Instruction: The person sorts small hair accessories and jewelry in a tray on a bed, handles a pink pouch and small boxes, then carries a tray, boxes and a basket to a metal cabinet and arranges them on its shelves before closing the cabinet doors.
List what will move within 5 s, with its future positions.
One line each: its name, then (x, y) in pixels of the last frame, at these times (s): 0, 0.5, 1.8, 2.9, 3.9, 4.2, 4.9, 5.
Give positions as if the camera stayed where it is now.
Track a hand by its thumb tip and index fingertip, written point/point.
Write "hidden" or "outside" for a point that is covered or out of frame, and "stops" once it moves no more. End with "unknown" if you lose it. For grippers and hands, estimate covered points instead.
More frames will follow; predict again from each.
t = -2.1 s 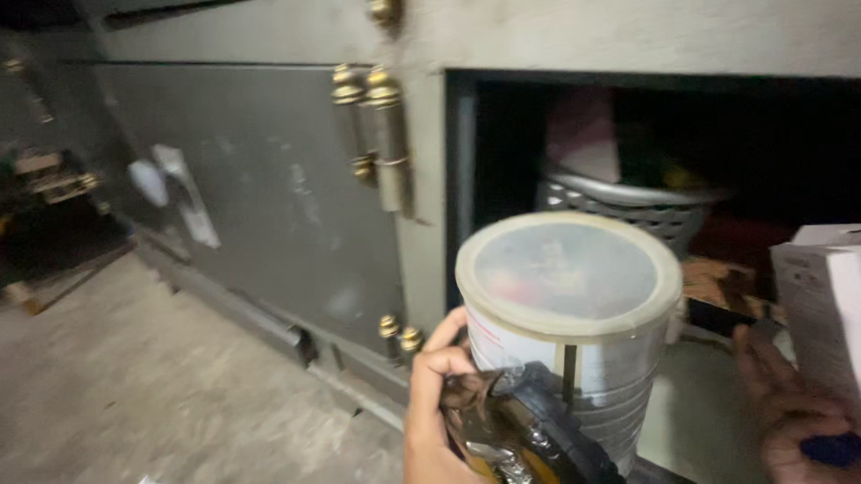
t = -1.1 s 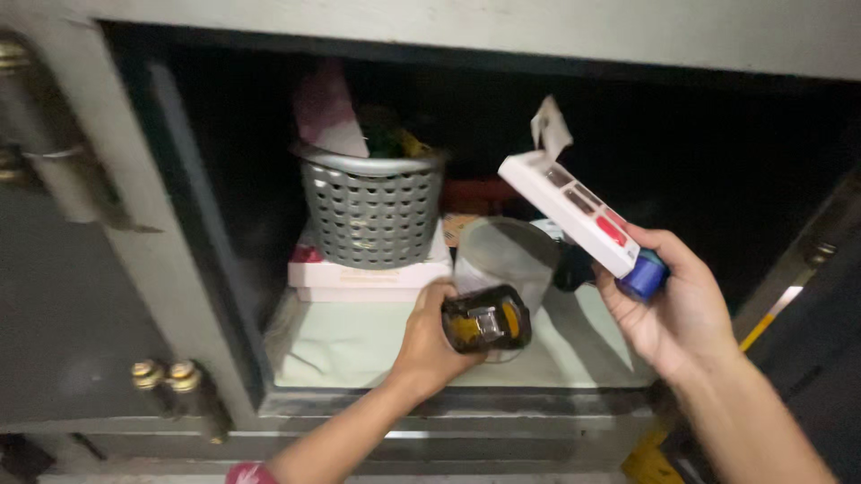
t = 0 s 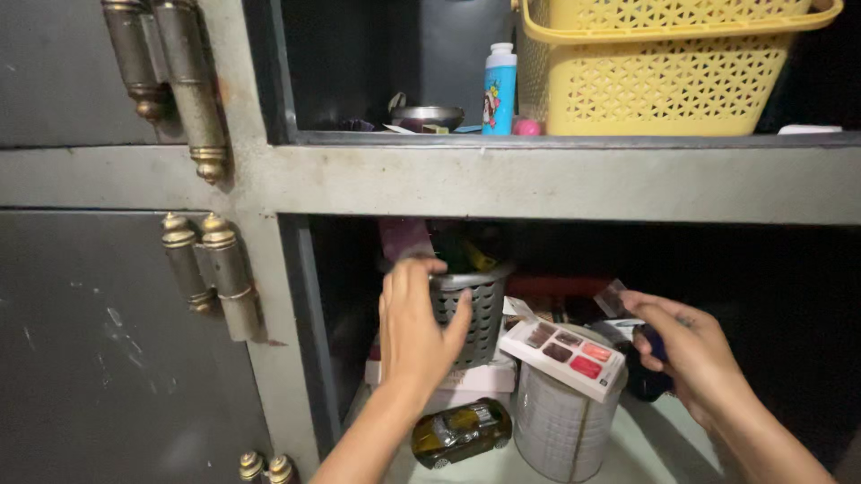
small blue jar with teal lid: (651, 344) (578, 327) hidden (559, 421) (593, 424) (598, 428) (578, 430) (560, 427)
small pink box with clear lid: (612, 298) (520, 301) (430, 266) (500, 375) (527, 392) (527, 405) (511, 400) (484, 396)
left hand: (463, 302)/(439, 275) (525, 313)/(511, 276) (454, 271)/(439, 251) (491, 400)/(477, 337) (519, 433)/(518, 365) (521, 448)/(518, 381) (509, 435)/(505, 373) (487, 429)/(481, 375)
right hand: (639, 308)/(618, 305) (553, 298)/(520, 297) (513, 206)/(511, 206) (545, 355)/(506, 359) (550, 420)/(535, 364) (551, 442)/(542, 384) (527, 430)/(522, 369) (528, 410)/(518, 370)

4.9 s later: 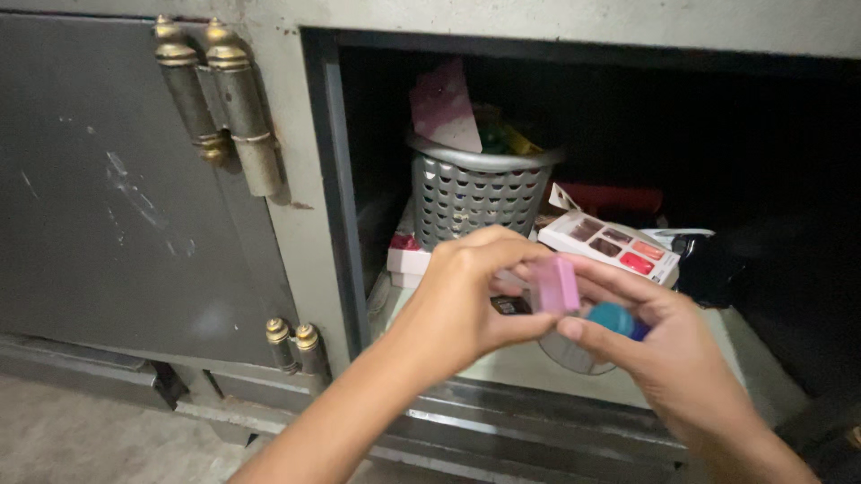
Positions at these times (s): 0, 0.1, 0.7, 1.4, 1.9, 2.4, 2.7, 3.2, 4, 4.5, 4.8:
white tin can with plastic lid: (576, 343) (576, 343) (576, 343) (671, 302) (699, 241) (635, 208) (641, 207) (661, 250) (667, 255) (665, 226) (624, 197)
white makeup palette box: (609, 246) (609, 246) (609, 246) (620, 246) (639, 194) (621, 163) (623, 161) (640, 192) (675, 212) (677, 169) (629, 156)
small blue jar with teal lid: (618, 323) (596, 320) (543, 350) (708, 345) (659, 310) (649, 314) (636, 316) (657, 320) (695, 326) (679, 332) (645, 283)
small pink box with clear lid: (553, 286) (522, 282) (455, 292) (405, 299) stops
left hand: (548, 319)/(551, 258) (520, 315)/(518, 263) (406, 293)/(411, 295) (626, 342)/(558, 238) (655, 273)/(582, 211) (640, 230)/(571, 193) (645, 232)/(566, 190) (645, 276)/(570, 206) (679, 299)/(598, 223) (670, 257)/(591, 192) (631, 225)/(565, 195)
right hand: (562, 319)/(561, 262) (565, 301)/(554, 263) (544, 339)/(519, 325) (691, 339)/(688, 312) (647, 295)/(642, 281) (629, 314)/(640, 295) (619, 316)/(633, 297) (713, 302)/(719, 288) (683, 317)/(693, 302) (670, 318)/(682, 302) (625, 283)/(653, 263)

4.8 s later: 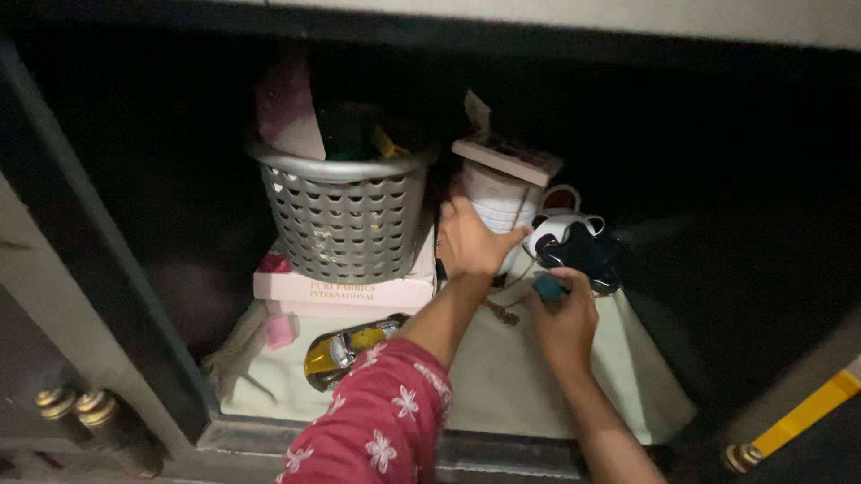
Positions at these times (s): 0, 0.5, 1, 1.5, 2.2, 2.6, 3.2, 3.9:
white tin can with plastic lid: (499, 204) (477, 196) (441, 216) stops
black and yellow toy car: (352, 350) (352, 350) (368, 349) (394, 310) hidden hidden hidden hidden
white makeup palette box: (507, 157) (484, 151) stops
small blue jar with teal lid: (549, 289) (501, 304) (553, 285) (515, 270) (465, 149) (456, 125) hidden hidden
left hand: (530, 229)/(464, 200) (508, 223)/(442, 193) (373, 362)/(372, 327) (394, 347)/(371, 279) (434, 77)/(392, 49) (421, 92)/(407, 60) (273, 145)/(249, 81) (269, 63)/outside
right hand: (530, 290)/(555, 268) (490, 315)/(498, 290) (538, 302)/(559, 282) (498, 278)/(519, 252) (454, 168)/(477, 132) (449, 145)/(472, 108) (377, 149)/(382, 120) (463, 68)/outside

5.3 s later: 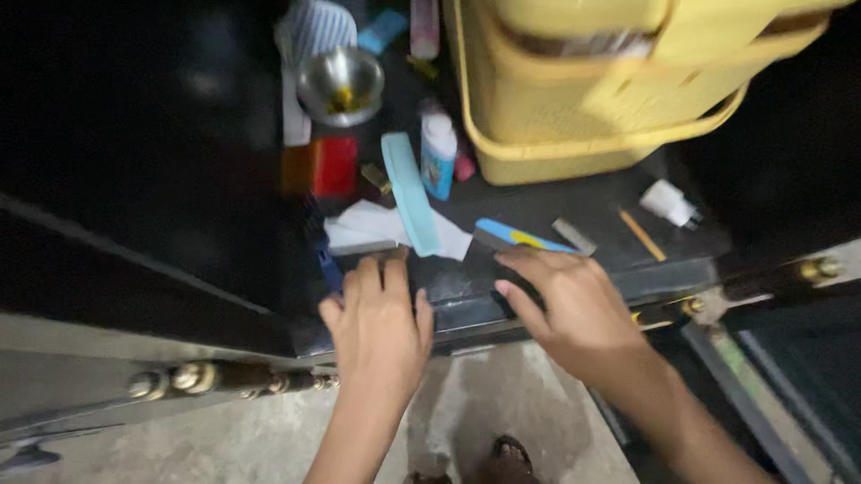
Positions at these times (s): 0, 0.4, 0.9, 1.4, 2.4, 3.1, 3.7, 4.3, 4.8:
small grey metal cabinet door: (686, 397) (686, 397) (686, 397) (686, 397) (646, 467) (580, 371) (514, 330) (512, 333) (504, 337)
left hand: (427, 297)/(403, 249) (451, 266)/(405, 227) (656, 465)/(628, 381) outside outside outside (374, 390)/(339, 406) (419, 373)/(367, 343) (428, 379)/(373, 337)
right hand: (504, 285)/(506, 259) (554, 280)/(567, 224) outside/(847, 412) outside outside outside (520, 377)/(523, 330) (517, 353)/(500, 322) (513, 350)/(499, 314)

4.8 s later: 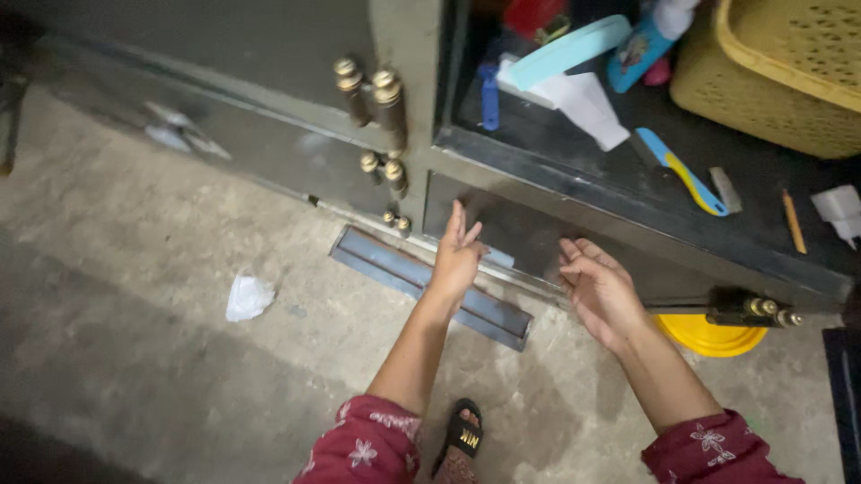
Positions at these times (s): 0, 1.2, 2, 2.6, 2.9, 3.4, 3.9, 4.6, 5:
left hand: (486, 246)/(458, 192) outside outside outside outside outside outside outside outside
right hand: (569, 266)/(570, 237) outside outside outside outside outside outside outside outside

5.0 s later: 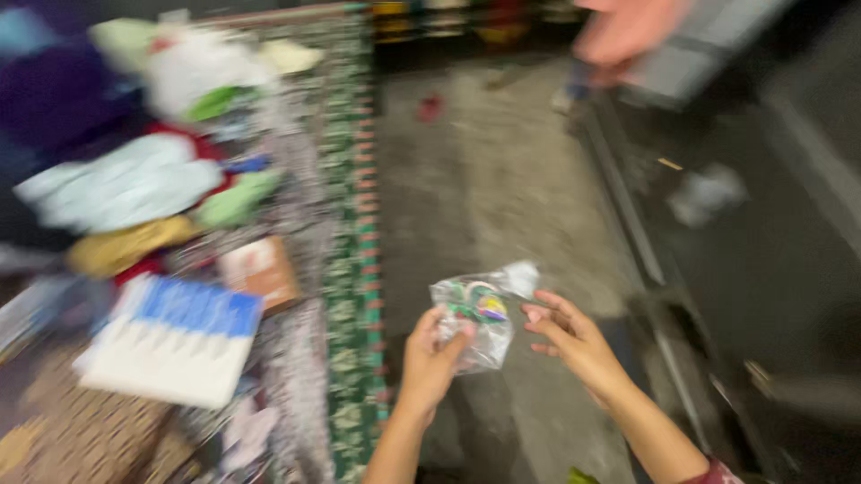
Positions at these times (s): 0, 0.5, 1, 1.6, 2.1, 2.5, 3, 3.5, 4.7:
clear plastic bag of hair accessories: (474, 317) (716, 436) (757, 398) (756, 401) (735, 402) (741, 388) (739, 368) hidden hidden
left hand: (469, 334)/(456, 311) (711, 440)/(706, 416) (759, 401)/(758, 378) (754, 400)/(749, 385) (734, 400)/(729, 384) (741, 388)/(733, 370) (742, 372)/(735, 356) outside (860, 450)/(860, 405)
right hand: (541, 324)/(537, 301) outside (858, 480)/outside outside outside outside outside outside outside

